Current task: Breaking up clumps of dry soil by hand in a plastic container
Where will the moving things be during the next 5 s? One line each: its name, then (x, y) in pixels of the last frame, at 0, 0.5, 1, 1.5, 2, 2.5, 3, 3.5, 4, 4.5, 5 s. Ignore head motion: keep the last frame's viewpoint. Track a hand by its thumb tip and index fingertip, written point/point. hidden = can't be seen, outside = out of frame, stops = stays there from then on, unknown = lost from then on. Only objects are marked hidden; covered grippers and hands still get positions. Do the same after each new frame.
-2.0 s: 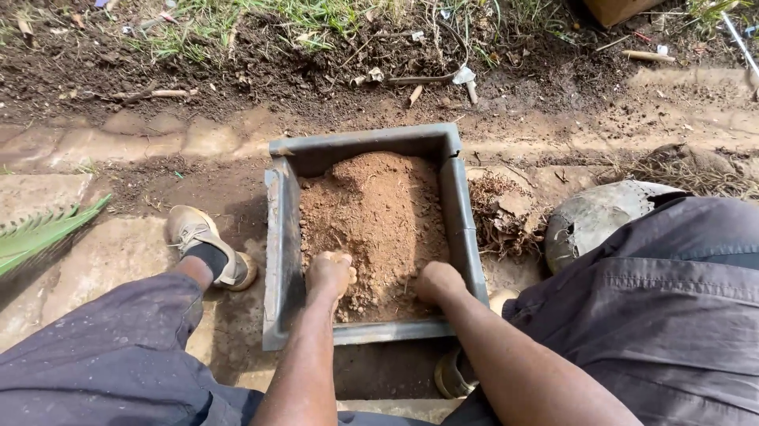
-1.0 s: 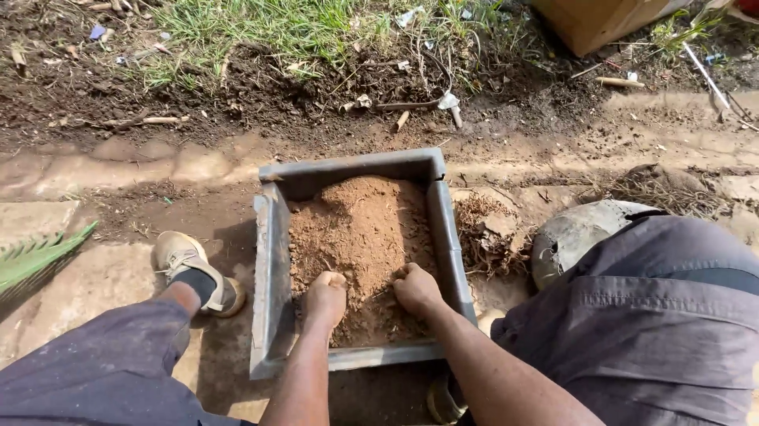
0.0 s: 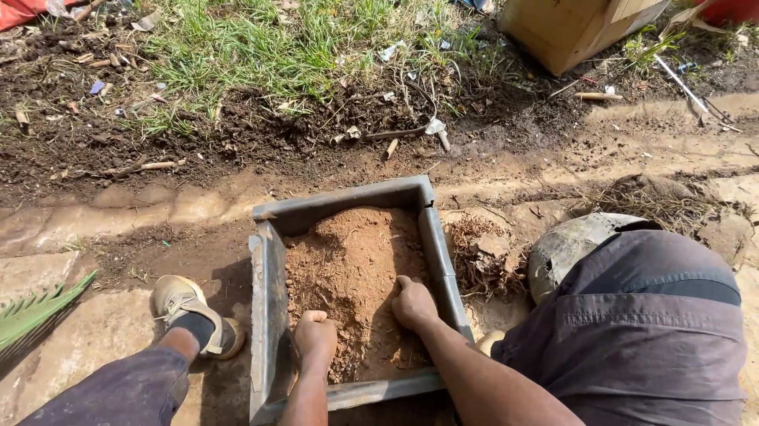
pile of dry reddish-brown soil: (358, 288) (355, 279) (361, 269) (356, 273) (353, 293) (353, 293) (353, 293) (355, 281) (353, 283) (363, 279) (357, 306)
left hand: (323, 328)/(322, 317) (333, 328)/(316, 319) (337, 318)/(309, 326) (347, 314)/(340, 319) (315, 275)/(311, 268) (340, 282)/(319, 267) unknown
right hand: (404, 297)/(398, 285) (378, 305)/(384, 286) (392, 295)/(409, 306) (367, 299)/(377, 296) (380, 254)/(378, 261) (264, 237)/(321, 171) outside (403, 274)/(422, 271) (395, 263)/(407, 285) (385, 254)/(382, 267) (380, 277)/(385, 271)

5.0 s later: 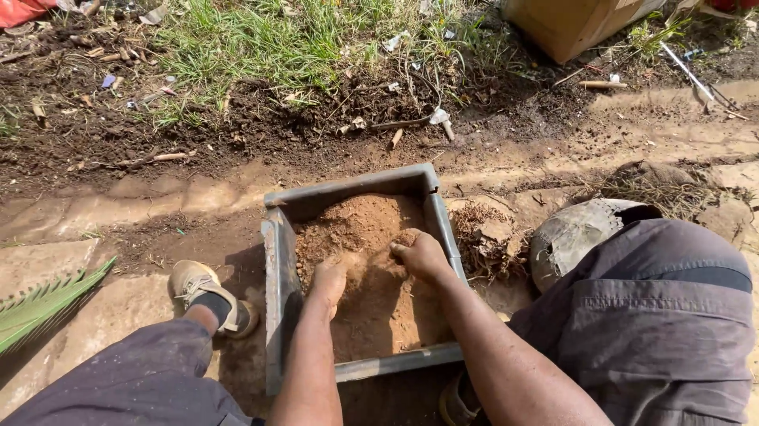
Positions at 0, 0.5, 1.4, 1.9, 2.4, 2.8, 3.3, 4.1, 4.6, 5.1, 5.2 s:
left hand: (362, 259)/(352, 258) (359, 275)/(360, 269) (349, 284)/(333, 283) (352, 283)/(352, 287) (360, 288)/(360, 299) (346, 311)/(341, 311) (314, 276)/(308, 263) (340, 285)/(340, 295) (338, 288)/(343, 283) (351, 284)/(348, 275) (351, 282)/(350, 278)
right hand: (389, 251)/(393, 246) (388, 270)/(385, 250) (391, 277)/(415, 292) (400, 274)/(406, 273) (391, 288)/(392, 286) (396, 284)/(394, 281) (404, 296)/(413, 276) (417, 259)/(406, 264) (399, 274)/(404, 263) (396, 261)/(391, 251) (403, 248)/(411, 228)

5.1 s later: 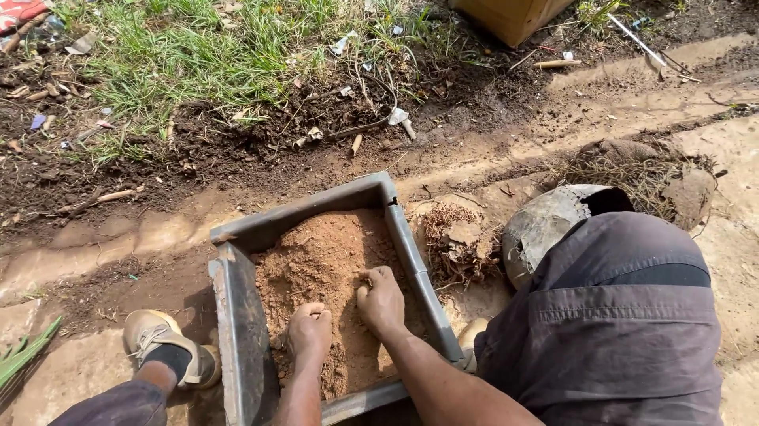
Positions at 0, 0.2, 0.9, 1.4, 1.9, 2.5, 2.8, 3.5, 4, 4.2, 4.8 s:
pile of dry reddish-brown soil: (332, 298) (334, 300) (333, 317) (333, 334) (335, 316) (339, 309) (339, 314) (342, 298) (340, 308) (340, 308) (343, 301)
left hand: (325, 318)/(322, 307) (324, 318)/(323, 312) (324, 295)/(297, 260) (299, 292)/(249, 267) (343, 301)/(328, 265) (348, 325)/(344, 316) (351, 324)/(356, 312) (326, 282)/(326, 255) (331, 287)/(325, 271) (320, 286)/(313, 269) (324, 297)/(303, 267)
right hand: (370, 290)/(363, 278) (376, 272)/(384, 248) (368, 302)/(370, 290) (387, 308)/(384, 291) (388, 311)/(387, 293) (384, 300)/(378, 291) (354, 302)/(359, 294) (380, 288)/(381, 288) (436, 222)/(444, 208) (396, 236)/(395, 223) (372, 314)/(380, 292)

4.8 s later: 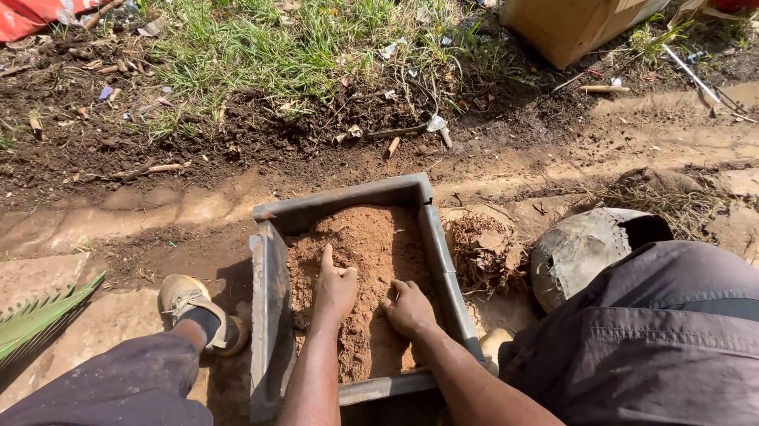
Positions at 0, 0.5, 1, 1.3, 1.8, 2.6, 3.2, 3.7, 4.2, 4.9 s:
pile of dry reddish-brown soil: (359, 288) (347, 308) (347, 277) (347, 278) (350, 267) (353, 271) (347, 272) (346, 271) (348, 274) (358, 301)
left hand: (347, 277)/(329, 248) (323, 228)/(285, 212) (309, 258)/(293, 264) (307, 253)/(297, 265) (322, 256)/(319, 265) (331, 253)/(319, 255) (314, 249)/(312, 246) (316, 251)/(300, 240) (320, 250)/(296, 241) (344, 290)/(328, 282)
right hand: (385, 305)/(394, 286) (390, 299)/(396, 295) (387, 245)/(405, 264) (377, 239)/(393, 265) (353, 254)/(364, 256) (381, 240)/(383, 241) (369, 235)/(380, 233) (380, 232)/(386, 228) (369, 240)/(385, 227) (387, 273)/(387, 266)

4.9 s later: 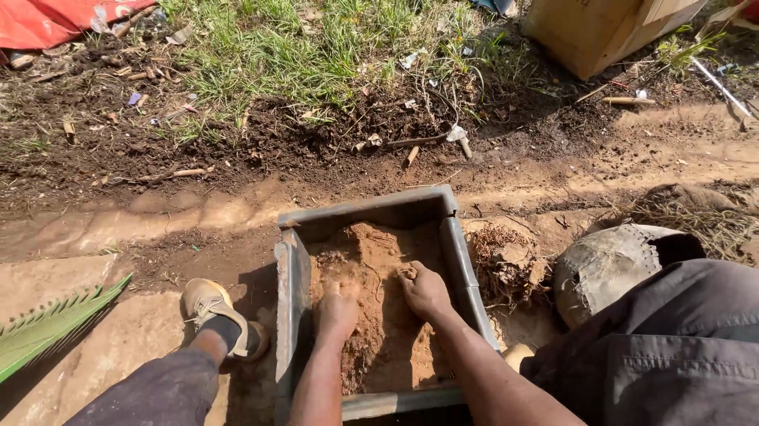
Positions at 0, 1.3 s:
left hand: (359, 295)/(342, 286) (344, 307)/(340, 284)
right hand: (401, 277)/(401, 271) (419, 293)/(413, 281)

